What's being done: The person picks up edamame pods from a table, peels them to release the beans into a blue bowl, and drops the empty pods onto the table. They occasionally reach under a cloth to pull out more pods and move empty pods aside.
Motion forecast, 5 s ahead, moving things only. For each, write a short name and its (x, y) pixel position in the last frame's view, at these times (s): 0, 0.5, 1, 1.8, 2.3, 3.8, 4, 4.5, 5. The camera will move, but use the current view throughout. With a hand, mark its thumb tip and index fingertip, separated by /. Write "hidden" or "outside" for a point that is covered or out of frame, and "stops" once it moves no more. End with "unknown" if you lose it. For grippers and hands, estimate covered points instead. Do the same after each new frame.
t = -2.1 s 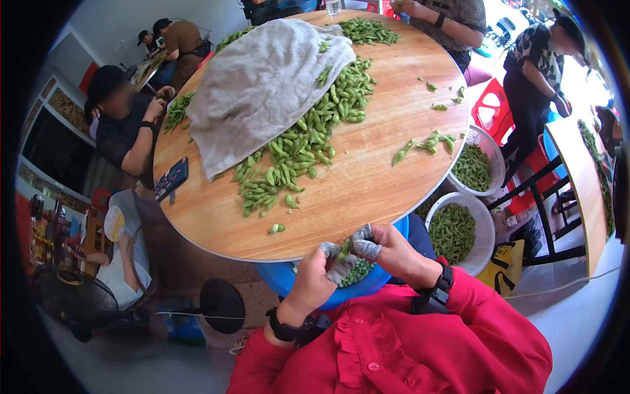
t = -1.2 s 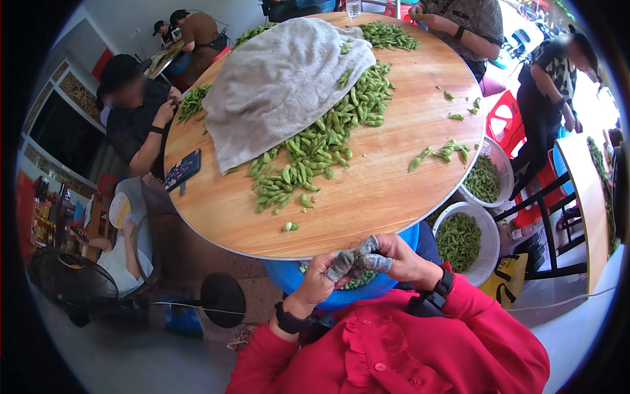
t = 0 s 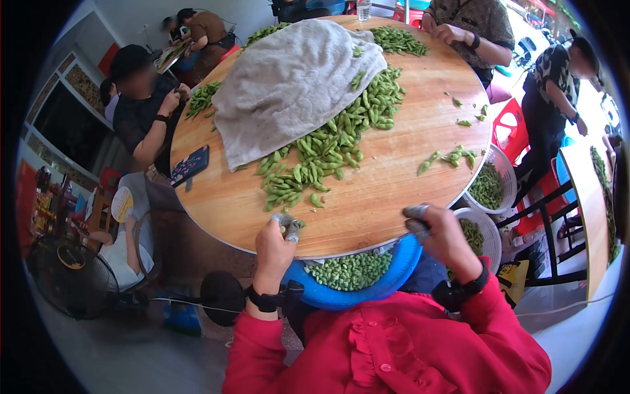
green edamame pod: (316, 200) (316, 200) (316, 200) (321, 207) hidden (355, 239) (357, 240) (358, 239) (357, 248)
left hand: (296, 226)/(289, 221) (294, 235)/(285, 232) (349, 283)/(358, 271) (318, 212)/(320, 205) (349, 239)/(348, 232) (348, 245)/(348, 249) (350, 246)/(349, 251) (357, 253)/(352, 247) (350, 255)/(350, 252)
right hand: (409, 223)/(407, 211) (318, 229)/(313, 222) (377, 209)/(373, 204) (392, 230)/(389, 217) (360, 241)/(355, 233) (368, 247)/(364, 250) (369, 248)/(364, 247) (369, 241)/(366, 244) (368, 253)/(365, 254)

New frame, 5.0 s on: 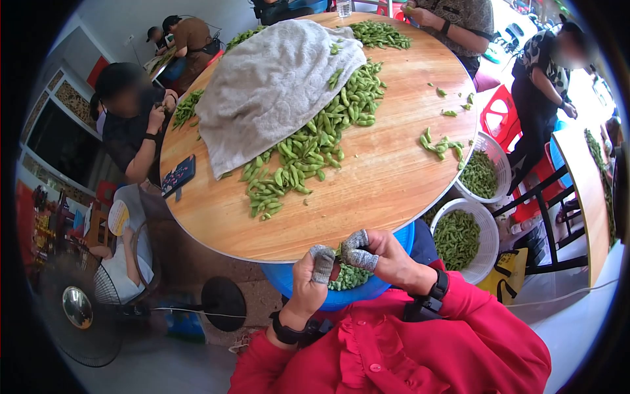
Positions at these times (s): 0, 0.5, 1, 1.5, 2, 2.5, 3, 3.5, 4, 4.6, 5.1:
green edamame pod: (340, 250) (338, 260) (341, 266) (339, 262) (337, 258) (339, 261) (370, 233) (398, 205) (421, 180) stops
left hand: (331, 258)/(332, 255) (340, 265)/(337, 260) (342, 275)/(341, 275) (332, 262)/(332, 253) (328, 270)/(325, 257) (328, 268)/(327, 265) (328, 260)/(329, 257) (321, 260)/(329, 258) (335, 265)/(333, 267) (332, 268)/(331, 264) (327, 266)/(325, 255)
right hand: (347, 256)/(346, 257) (348, 257)/(341, 258) (352, 266)/(346, 267) (347, 263)/(342, 257) (347, 260)/(335, 254) (349, 262)/(341, 264) (339, 261)/(337, 262) (390, 208)/(390, 193) (347, 264)/(342, 260) (346, 257)/(342, 264) (338, 271)/(338, 264)

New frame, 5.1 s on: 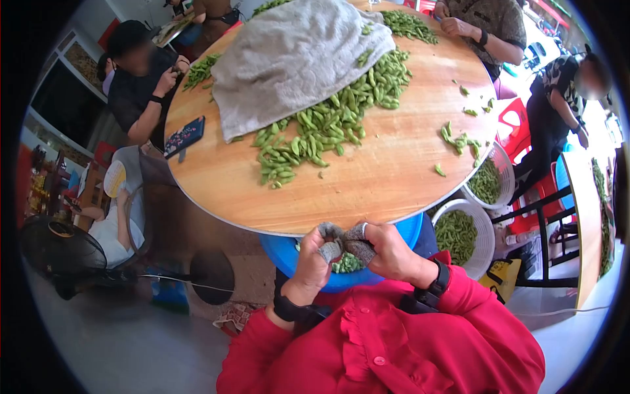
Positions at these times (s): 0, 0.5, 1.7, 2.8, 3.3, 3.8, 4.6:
green edamame pod: hidden hidden (287, 171) (365, 232) (361, 225) (366, 227) (355, 228)
left hand: (339, 243)/(339, 232) (350, 261)/(360, 245) (286, 179)/(288, 169) (356, 242)/(364, 239) (348, 243)/(347, 229) (347, 245)/(349, 233) (355, 241)/(351, 234)
right hand: (352, 250)/(352, 243) (431, 186)/(430, 176) (404, 197)/(403, 184) (371, 224)/(362, 221) (368, 230)/(363, 231) (368, 229)/(366, 232) (363, 233)/(359, 233)

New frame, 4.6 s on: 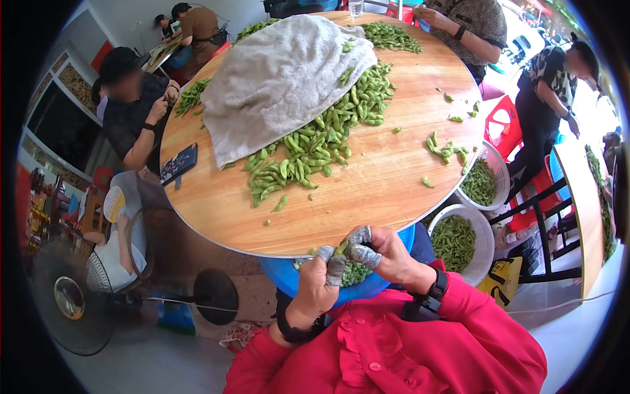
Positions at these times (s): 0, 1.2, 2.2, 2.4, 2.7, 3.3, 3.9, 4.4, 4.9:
green edamame pod: (341, 249) (397, 180) hidden hidden hidden hidden hidden hidden hidden
green edamame pod: hidden hidden (311, 194) (314, 198) (334, 225) (337, 239) (348, 242) (343, 241) (339, 251)
left hand: (344, 259)/(341, 253) (324, 279)/(327, 269) (306, 192)/(310, 188) (309, 201)/(311, 194) (334, 230)/(325, 209) (342, 256)/(340, 247) (331, 267)/(330, 257) (333, 248)/(340, 252) (334, 250)/(339, 254)
right hand: (350, 252)/(347, 252) (337, 223)/(326, 209) (412, 214)/(409, 206) (372, 224)/(368, 206) (345, 227)/(337, 216) (362, 234)/(353, 226) (359, 239)/(353, 244) (356, 243)/(349, 243) (349, 251)/(344, 251)

